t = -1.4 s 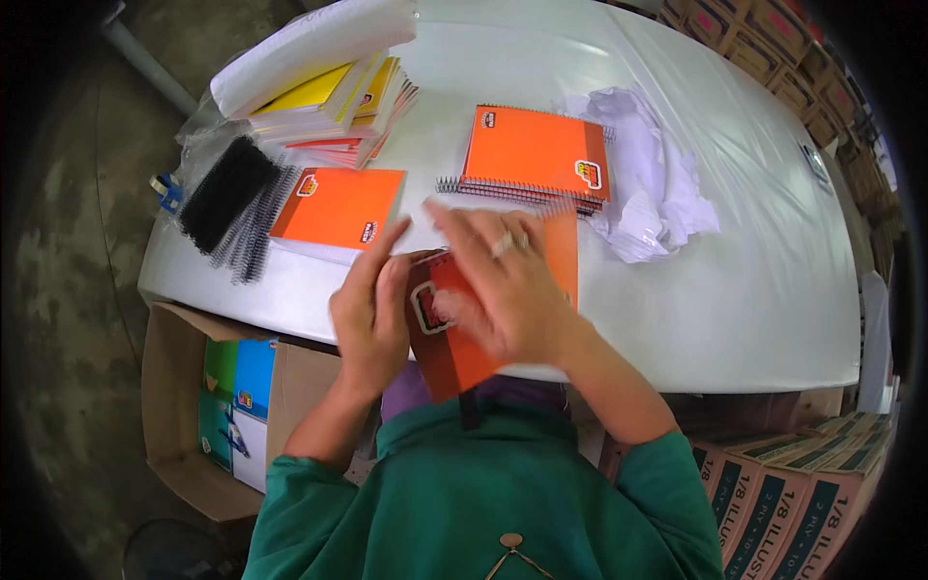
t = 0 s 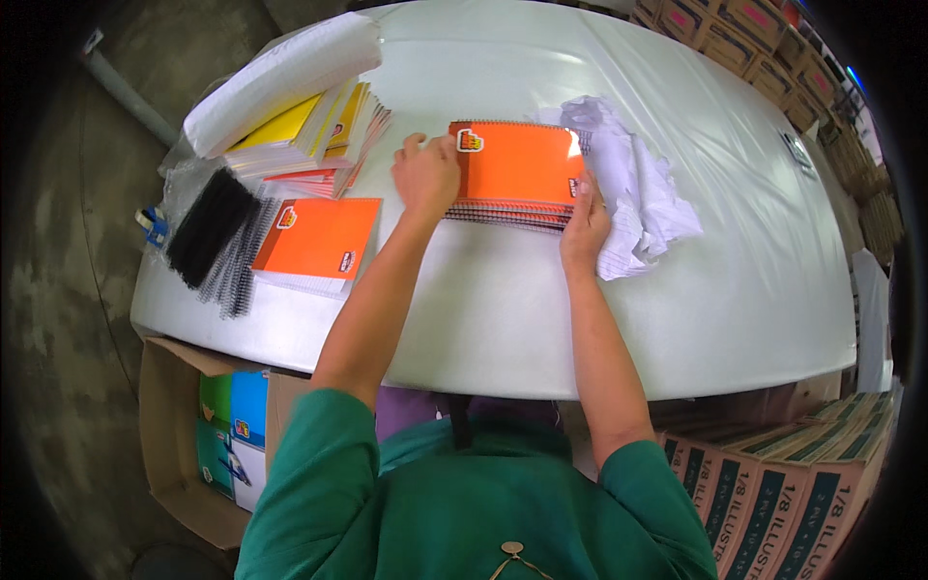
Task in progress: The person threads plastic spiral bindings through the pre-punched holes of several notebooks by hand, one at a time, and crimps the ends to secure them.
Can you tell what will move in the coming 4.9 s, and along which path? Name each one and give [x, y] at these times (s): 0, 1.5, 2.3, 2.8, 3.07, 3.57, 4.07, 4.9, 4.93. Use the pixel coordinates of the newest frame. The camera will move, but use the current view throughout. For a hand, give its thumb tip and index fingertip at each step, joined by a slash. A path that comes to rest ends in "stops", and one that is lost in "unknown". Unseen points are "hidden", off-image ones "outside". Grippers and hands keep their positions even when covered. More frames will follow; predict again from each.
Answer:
orange notebook: [318, 239] [325, 271] [425, 276] [448, 262] [445, 262] [442, 261] [444, 255] [450, 266] [449, 267]
small bunch of black coils: hidden hidden hidden hidden [247, 253] [263, 264] stops
left hand: [448, 146]/[434, 140] [272, 339]/[273, 306] [379, 299]/[358, 267] [322, 271]/[320, 249] [266, 243]/[250, 246] [270, 245]/[259, 249] [247, 223]/[241, 224] [324, 235]/[322, 226] [327, 241]/[326, 228]
right hand: [590, 180]/[589, 168] [442, 261]/[403, 223] [464, 274]/[464, 248] [483, 268]/[481, 243] [483, 269]/[472, 231] [482, 270]/[473, 236] [483, 262]/[478, 226] [491, 264]/[482, 236] [489, 264]/[480, 234]

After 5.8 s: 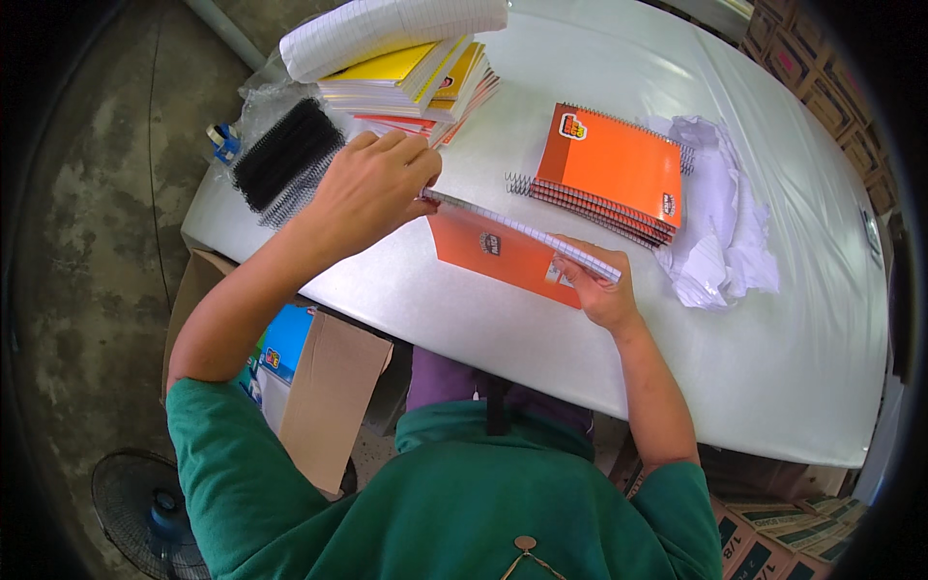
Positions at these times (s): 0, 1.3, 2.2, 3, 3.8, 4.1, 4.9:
orange notebook: [510, 252] [474, 284] [505, 282] [486, 281] [501, 254] [615, 275] [584, 378]
black spiral coil: [423, 191] [351, 223] [402, 210] [419, 245] [486, 233] [620, 251] [631, 332]
left hand: [421, 202]/[425, 179] [446, 299]/[377, 223] [482, 229]/[449, 217] [479, 360]/[455, 279] [539, 386]/[531, 312] [513, 337]/[523, 275] [500, 272]/[486, 263]
right hand: [556, 264]/[549, 237] [520, 313]/[515, 280] [534, 288]/[523, 255] [526, 308]/[510, 268] [526, 311]/[528, 258] [511, 344]/[544, 270] [521, 302]/[530, 288]

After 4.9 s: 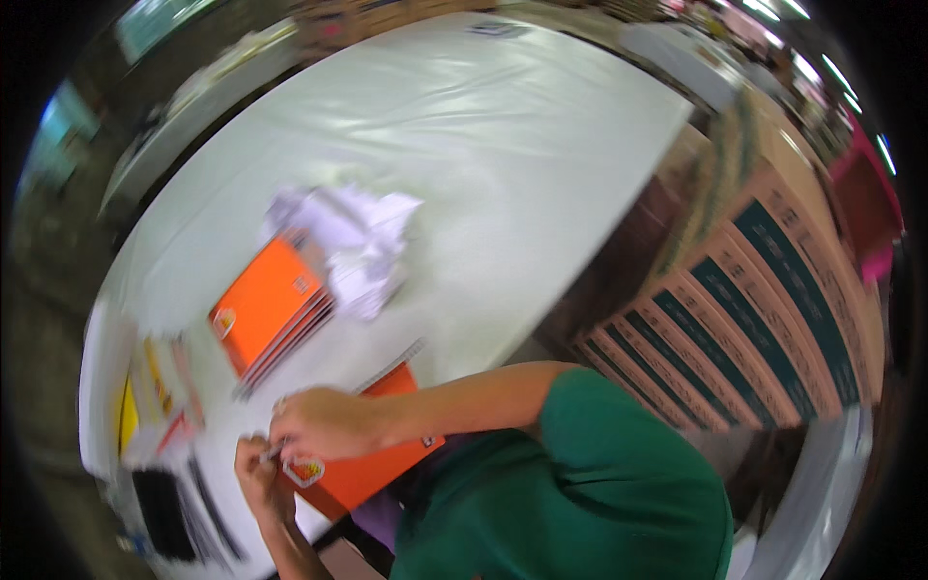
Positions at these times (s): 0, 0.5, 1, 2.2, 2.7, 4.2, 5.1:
orange notebook: [362, 449] [247, 353] [188, 274] [266, 300] stops
yellow notebook: [129, 413] [129, 413] [129, 413] [129, 413] hidden [173, 456] [283, 423]
white paper roll: [104, 389] [104, 389] [104, 389] [104, 367] [107, 364] [436, 224] [436, 224]
black spiral coil: [355, 389] [263, 255] [225, 313] [280, 334] stops
left hand: [270, 457]/[265, 458] [186, 457]/[215, 400] [133, 301]/[117, 297] [115, 403]/[79, 361] [126, 409]/[79, 372] [156, 501]/[138, 486] [197, 476]/[190, 478]
right hand: [292, 458]/[288, 445] [258, 298]/[253, 261] [258, 241]/[277, 221] outside [328, 482]/[269, 440] [308, 356]/[280, 254] [310, 390]/[293, 377]

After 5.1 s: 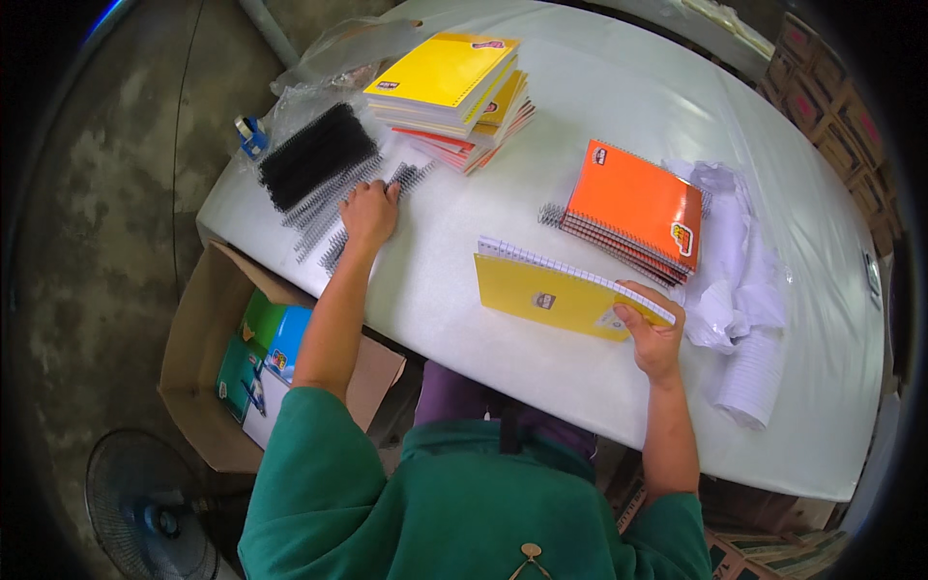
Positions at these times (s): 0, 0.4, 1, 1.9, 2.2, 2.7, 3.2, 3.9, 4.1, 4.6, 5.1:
yellow notebook: [568, 294] [576, 282] [579, 281] [568, 283] [559, 280] stops
black spiral coil: hidden [397, 179] [437, 203] [434, 187] [417, 194] [426, 193] [435, 197] [440, 196] [441, 196] [440, 198] [433, 198]
small bunch of black coils: [370, 215] [396, 217] stops
left hand: [392, 186]/[382, 178] [419, 166]/[413, 160] [493, 211]/[491, 216] [510, 139]/[513, 80] [479, 106]/[455, 64] [483, 111]/[455, 67] [475, 100]/[454, 68] [464, 106]/[449, 65] stops
right hand: [615, 310]/[618, 285] [620, 306]/[623, 277] [620, 307]/[617, 284] [607, 311]/[605, 281] [598, 305]/[594, 281] [598, 305]/[596, 280] [596, 306]/[595, 277] [587, 306]/[588, 277] stops

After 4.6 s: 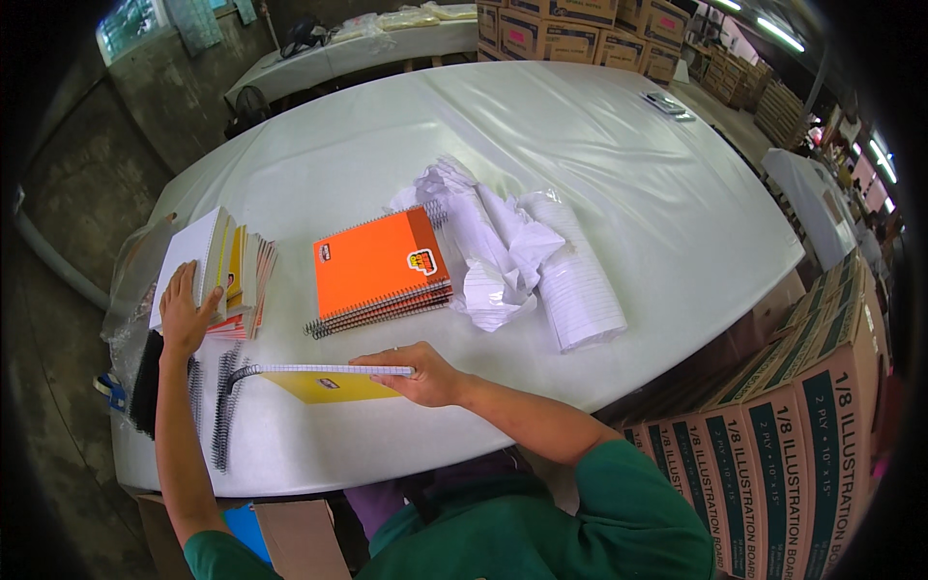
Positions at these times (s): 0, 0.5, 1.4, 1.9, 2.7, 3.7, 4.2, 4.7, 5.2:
yellow notebook: [336, 383] [341, 382] [349, 370] [356, 375] [376, 374] [376, 374] [376, 374] [372, 384] [370, 399]
white paper roll: [573, 271] [573, 271] [573, 271] [573, 271] [578, 271] [162, 222] [172, 263] stops
black spiral coil: [236, 376] [233, 379] [229, 376] [235, 368] [268, 359] [268, 359] [268, 359] hidden hidden
left hand: [214, 291]/[189, 263] [216, 289]/[193, 263] [226, 290]/[197, 260] [224, 288]/[196, 258] [223, 289]/[195, 261] [221, 304]/[190, 299] [218, 316]/[194, 311] [323, 356]/[306, 335] [288, 362]/[288, 357]
right hand: [377, 378]/[354, 364] [378, 381]/[356, 362] [387, 371]/[368, 355] [389, 362]/[381, 352] [572, 292]/[608, 240] [198, 246]/[154, 186] [213, 271]/[171, 240] [407, 396]/[409, 346] [402, 381]/[435, 326]

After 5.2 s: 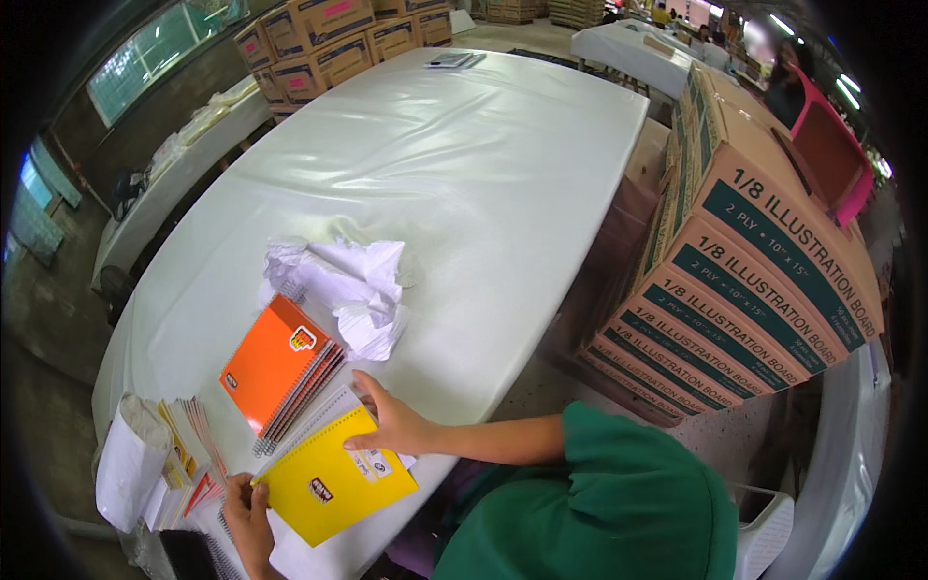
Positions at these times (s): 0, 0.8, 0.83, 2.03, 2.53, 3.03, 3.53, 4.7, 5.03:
yellow notebook: [334, 476] [299, 494] [296, 492] [320, 494] [323, 495] [324, 515] [311, 493] [324, 485] [272, 458]
black spiral coil: hidden [242, 544] [239, 541] [248, 533] [259, 535] [297, 544] [284, 508] [285, 496] [264, 447]
left hand: [260, 487]/[258, 483] [256, 550]/[247, 535] [254, 549]/[244, 533] [321, 545]/[239, 557] [379, 524]/[304, 520] [351, 533]/[257, 549] [398, 516]/[324, 505] [373, 478]/[298, 464] [408, 480]/[335, 474]
right hand: [350, 445]/[348, 384] [334, 484]/[299, 473] [332, 483]/[297, 473] [353, 480]/[318, 484] [357, 485]/[323, 485] [368, 490]/[328, 497] [369, 474]/[315, 478] [366, 475]/[319, 476] [367, 504]/[310, 458]

